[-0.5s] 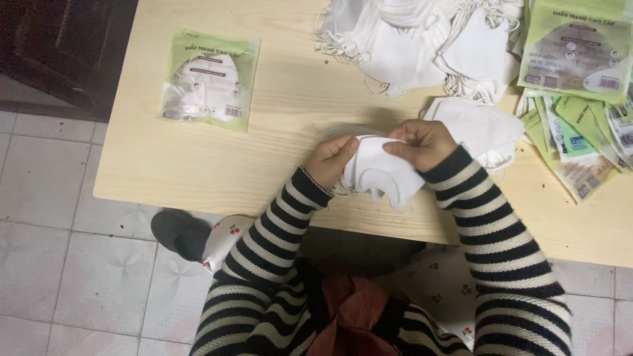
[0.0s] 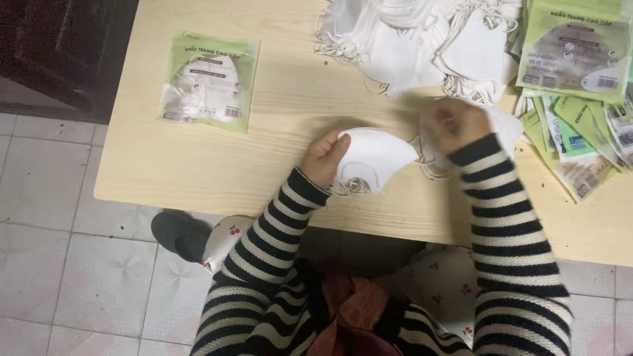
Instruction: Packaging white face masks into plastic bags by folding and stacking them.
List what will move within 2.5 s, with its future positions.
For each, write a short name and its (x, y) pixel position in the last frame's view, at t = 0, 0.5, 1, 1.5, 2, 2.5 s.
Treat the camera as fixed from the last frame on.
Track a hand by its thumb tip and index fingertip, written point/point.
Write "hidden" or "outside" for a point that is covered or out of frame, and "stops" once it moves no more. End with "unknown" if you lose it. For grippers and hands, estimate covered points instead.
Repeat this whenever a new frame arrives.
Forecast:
white face mask: hidden (452, 127) (451, 137) (383, 170) (377, 157) (376, 157)
right hand: (417, 119)/(426, 110) (444, 132)/(472, 112) (466, 115)/(473, 111) (381, 148)/(385, 140) (437, 108)/(442, 101) (440, 130)/(456, 102)

